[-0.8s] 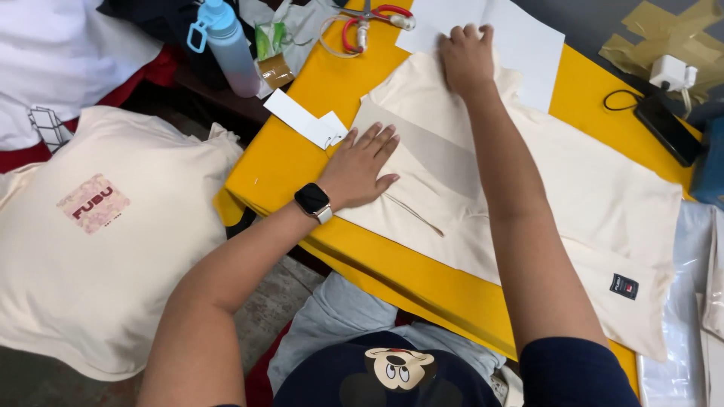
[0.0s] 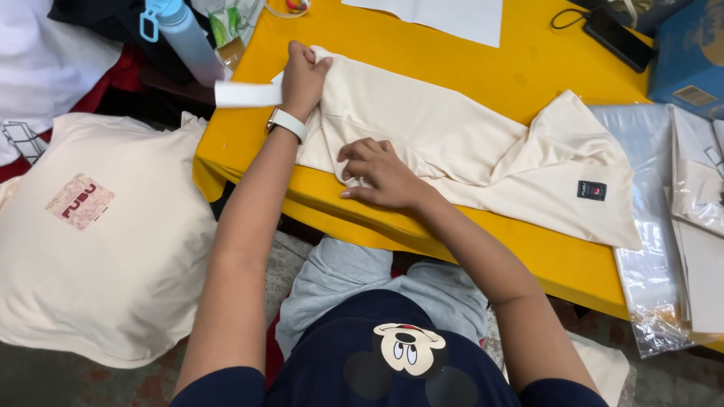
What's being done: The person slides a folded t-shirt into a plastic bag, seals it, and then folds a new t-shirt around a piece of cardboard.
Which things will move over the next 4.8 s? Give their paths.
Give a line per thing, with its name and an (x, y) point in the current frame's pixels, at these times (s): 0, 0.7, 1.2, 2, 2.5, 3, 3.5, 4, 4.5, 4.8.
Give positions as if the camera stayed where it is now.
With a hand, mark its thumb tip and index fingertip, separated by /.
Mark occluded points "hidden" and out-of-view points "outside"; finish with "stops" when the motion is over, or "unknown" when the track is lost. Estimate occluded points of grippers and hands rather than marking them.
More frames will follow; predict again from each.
cream t-shirt: (458, 147) (443, 156) (448, 151) (454, 149) (453, 151) (463, 150) (456, 150) (459, 150) (460, 151) (449, 148)
left hand: (330, 53)/(307, 58) (382, 111)/(363, 74) (382, 109)/(363, 74) (369, 100)/(363, 73) (353, 107)/(366, 86) (355, 72)/(364, 68) (346, 70)/(353, 66) (345, 73)/(339, 65) (348, 104)/(359, 85) (353, 105)/(351, 81)
right hand: (341, 197)/(347, 183) (570, 107)/(552, 78) (655, 221)/(660, 196) (658, 153)/(676, 157) (560, 173)/(551, 160) (437, 81)/(428, 86) (427, 94)/(425, 82) (397, 75)/(401, 62) (450, 91)/(463, 83) (530, 134)/(526, 111)

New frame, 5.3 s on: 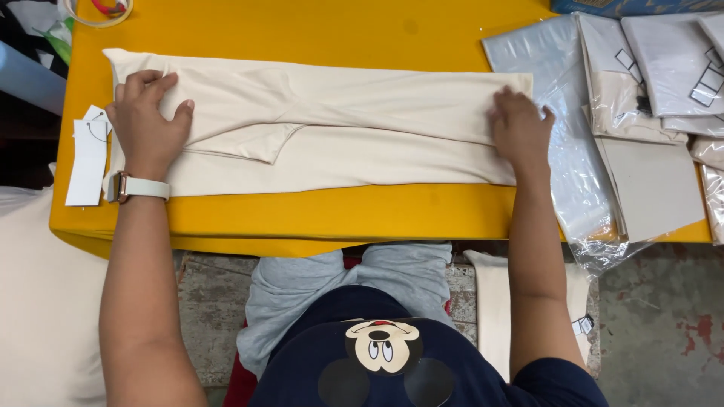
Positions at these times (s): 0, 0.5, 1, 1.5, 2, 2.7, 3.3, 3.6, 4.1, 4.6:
cream t-shirt: (326, 127) (327, 127) (317, 123) (312, 124) (306, 117) (311, 123) (335, 121) (334, 122) (336, 120) (315, 119)
left hand: (186, 103)/(176, 77) (272, 89)/(273, 73) (282, 84)/(283, 57) (288, 101)/(294, 72) (287, 102)/(296, 73) (288, 104)/(297, 77) (180, 53)/(175, 53) (112, 32)/(112, 34) (113, 33)/(93, 36) (201, 102)/(167, 69)
right hand: (494, 110)/(498, 89) (523, 56)/(535, 76) (504, 53)/(520, 42) (453, 99)/(469, 68) (359, 77)/(334, 62) (360, 60)/(361, 47) (195, 83)/(192, 77) (167, 135)/(145, 124) (167, 135)/(145, 125) (338, 97)/(328, 71)

